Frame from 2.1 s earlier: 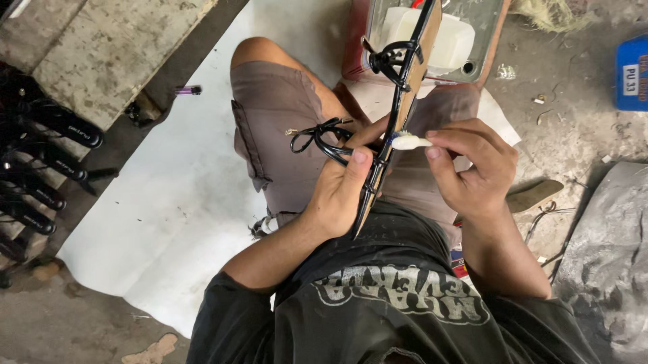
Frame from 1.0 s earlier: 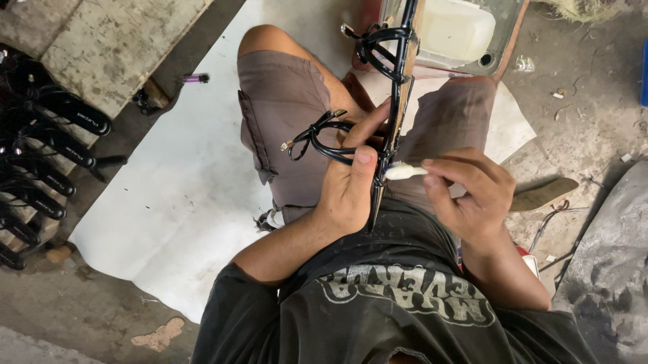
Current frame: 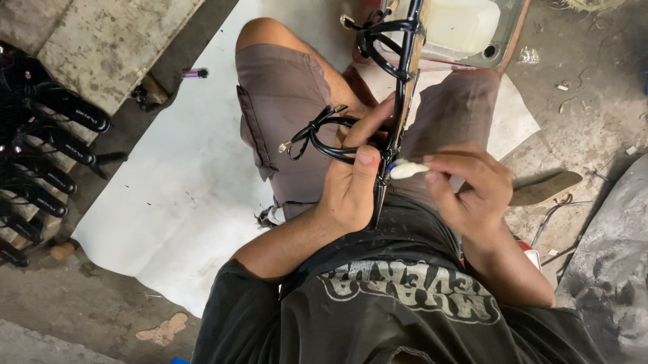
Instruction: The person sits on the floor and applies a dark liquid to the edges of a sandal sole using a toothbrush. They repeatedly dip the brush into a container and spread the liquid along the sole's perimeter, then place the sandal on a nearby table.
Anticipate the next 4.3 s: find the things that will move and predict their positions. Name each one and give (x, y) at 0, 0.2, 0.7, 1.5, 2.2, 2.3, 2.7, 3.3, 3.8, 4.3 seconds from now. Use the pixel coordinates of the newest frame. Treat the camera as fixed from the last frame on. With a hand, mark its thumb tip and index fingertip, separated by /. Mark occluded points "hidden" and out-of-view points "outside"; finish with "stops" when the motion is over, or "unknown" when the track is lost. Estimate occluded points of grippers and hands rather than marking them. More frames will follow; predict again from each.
black strappy sandal with tan sole: (400, 99) (390, 97) (380, 96) (395, 99) (368, 82) (379, 74) (424, 90) (386, 90) (395, 85) (398, 92)
white and blue toothbrush: (422, 168) (412, 182) (420, 181) (420, 169) (411, 196) (412, 200) (500, 140) (518, 32) (492, 92) (426, 154)
left hand: (368, 152)/(384, 108) (359, 148)/(376, 102) (355, 142)/(370, 97) (361, 140)/(381, 101) (336, 108)/(362, 73) (347, 101)/(384, 79) (424, 143)/(429, 104) (393, 128)/(362, 84) (381, 133)/(369, 141) (391, 136)/(391, 154)
right hand: (429, 170)/(432, 162) (421, 179)/(424, 171) (429, 178)/(433, 171) (424, 172)/(432, 166) (401, 200)/(418, 180) (401, 185)/(424, 171) (469, 123)/(492, 123) (478, 24)/(474, 16) (504, 108)/(497, 94) (436, 159)/(439, 150)

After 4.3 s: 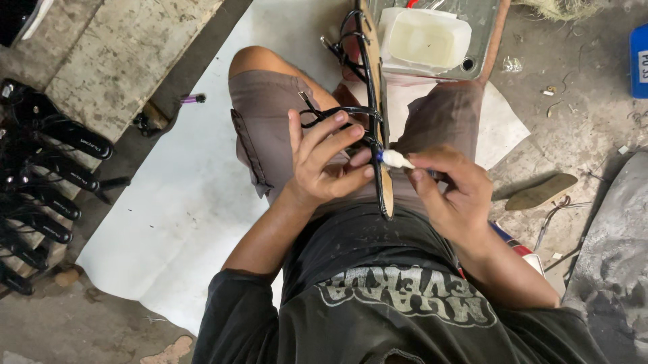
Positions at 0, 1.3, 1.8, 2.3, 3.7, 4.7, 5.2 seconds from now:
black strappy sandal with tan sole: (375, 109) (393, 148) (398, 154) (391, 156) (386, 148) (372, 147) (390, 161)
white and blue toothbrush: (407, 164) (430, 137) (434, 129) (432, 131) (428, 158) (509, 68) (420, 152)
left hand: (373, 150)/(371, 166) (387, 184)/(381, 127) (385, 182)/(391, 117) (380, 165)/(385, 97) (373, 157)/(374, 89) (341, 136)/(336, 92) (370, 168)/(358, 98)
right hand: (417, 169)/(419, 159) (438, 145)/(442, 136) (443, 136)/(449, 127) (441, 136)/(448, 128) (442, 149)/(447, 147) (470, 63)/(470, 60) (434, 156)/(435, 148)

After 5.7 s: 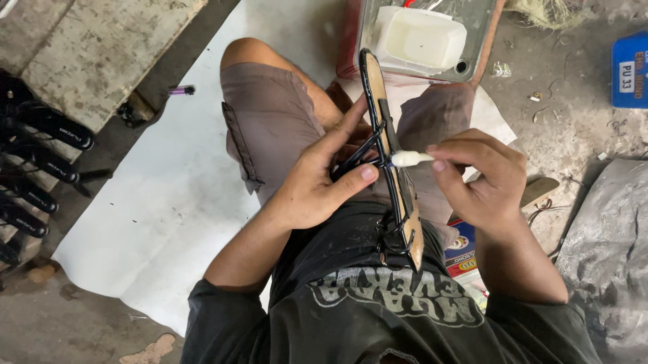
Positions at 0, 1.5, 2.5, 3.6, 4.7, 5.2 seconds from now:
black strappy sandal with tan sole: (391, 160) (368, 139) (351, 167) (369, 143) (388, 158) (440, 150)
white and blue toothbrush: (424, 158) (425, 193) (483, 36) (410, 198) (473, 75) (466, 57)
left hand: (374, 168)/(361, 97) (350, 135)/(332, 80) (332, 153)/(364, 122) (365, 175)/(350, 79) (382, 159)/(354, 118) (377, 143)/(401, 98)
right hand: (436, 159)/(438, 152) (433, 186)/(438, 181) (451, 48)/(449, 40) (420, 191)/(423, 183) (473, 114)/(443, 101) (456, 126)/(466, 102)

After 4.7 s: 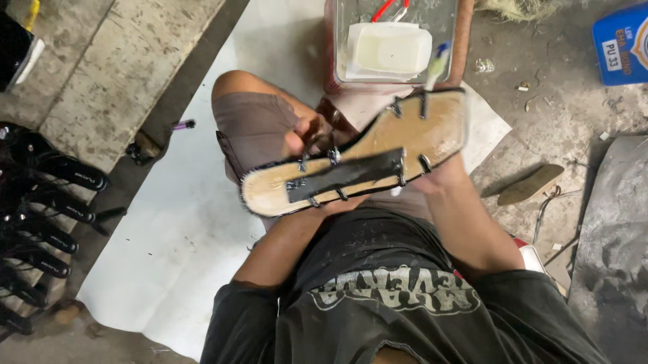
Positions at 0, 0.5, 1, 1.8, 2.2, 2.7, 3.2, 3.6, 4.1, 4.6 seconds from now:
black strappy sandal with tan sole: (359, 160) (401, 143) (373, 78) outside outside outside (223, 9) stops
white and blue toothbrush: (433, 76) (418, 60) outside (558, 81) (549, 75) (555, 78) (555, 76) (544, 79) (520, 76) (371, 145)
black strappy sandal with tan sole: (57, 162) (57, 162) (57, 162) (57, 162) (57, 162) (57, 162) (57, 162) (57, 162) (53, 199) (274, 109)
left hand: (358, 162)/(323, 128) (344, 147)/(363, 104) (312, 61)/(342, 48) (152, 7)/outside (153, 16)/outside outside (148, 22)/(162, 20) (102, 184)/(66, 188) (108, 189)/(105, 190) (321, 180)/(306, 161)
right hand: (439, 110)/(411, 102) (422, 123)/(426, 100) (401, 42)/(399, 23) (534, 82)/(539, 89) (521, 78)/(524, 88) (527, 81)/(528, 92) (526, 81)/(523, 94) (529, 84)/(528, 68) (492, 100)/(488, 100) (355, 163)/(355, 140)

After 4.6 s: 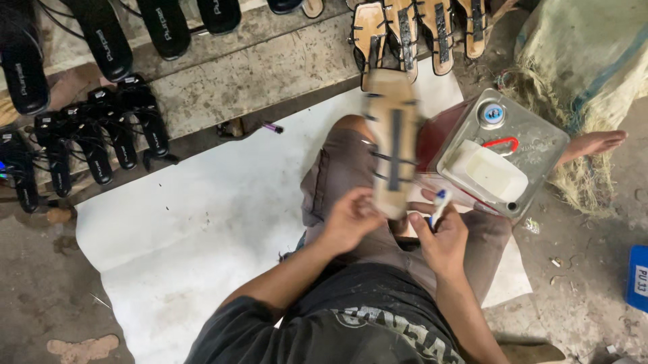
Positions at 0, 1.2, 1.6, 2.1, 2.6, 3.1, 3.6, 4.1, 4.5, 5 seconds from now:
white and blue toothbrush: (438, 210) (520, 176) (524, 184) (465, 228) (476, 220) (469, 232) (473, 235) (474, 240) (489, 227) (492, 221)
black strappy sandal with tan sole: (392, 142) (440, 182) (443, 181) (471, 179) (468, 176) (475, 185) (485, 206) (485, 205) (491, 215) (494, 218)
left hand: (378, 215)/(373, 194) (417, 205)/(412, 151) (427, 218)/(422, 155) (441, 235)/(443, 202) (442, 237)/(450, 207) (443, 243)/(448, 212) (449, 259)/(466, 206) (454, 260)/(471, 190) (462, 249)/(472, 185) (473, 210)/(484, 169)
right hand: (418, 216)/(427, 200) (517, 183)/(516, 174) (536, 200)/(533, 191) (473, 241)/(477, 231) (485, 232)/(493, 226) (476, 239)/(482, 233) (479, 241)/(487, 237) (479, 248)/(487, 242) (493, 234)/(502, 231) (496, 225)/(506, 223)

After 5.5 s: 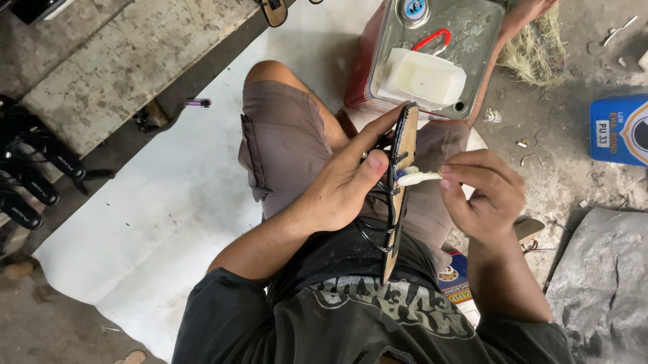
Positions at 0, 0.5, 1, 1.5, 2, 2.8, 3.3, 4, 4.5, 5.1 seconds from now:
white and blue toothbrush: (431, 176) (427, 178) (428, 190) (414, 189) (449, 143) (438, 153) (411, 180) (420, 178) (420, 192) (420, 210)
black strappy sandal with tan sole: (399, 190) (396, 190) (397, 186) (392, 189) (356, 184) (382, 194) (387, 196) stops
left hand: (381, 157)/(400, 108) (381, 161)/(396, 109) (383, 163)/(394, 112) (362, 156)/(393, 120) (322, 114)/(382, 141) (361, 157)/(370, 128) (372, 160)/(374, 122) (374, 159)/(371, 119) (373, 161)/(374, 120) (363, 161)/(369, 123)
right hand: (443, 170)/(449, 167) (442, 175)/(448, 170) (442, 180)/(447, 177) (432, 176)/(435, 170) (444, 142)/(444, 133) (447, 156)/(446, 147) (420, 182)/(424, 175) (432, 184)/(436, 177) (429, 189)/(434, 182) (431, 201)/(433, 193)

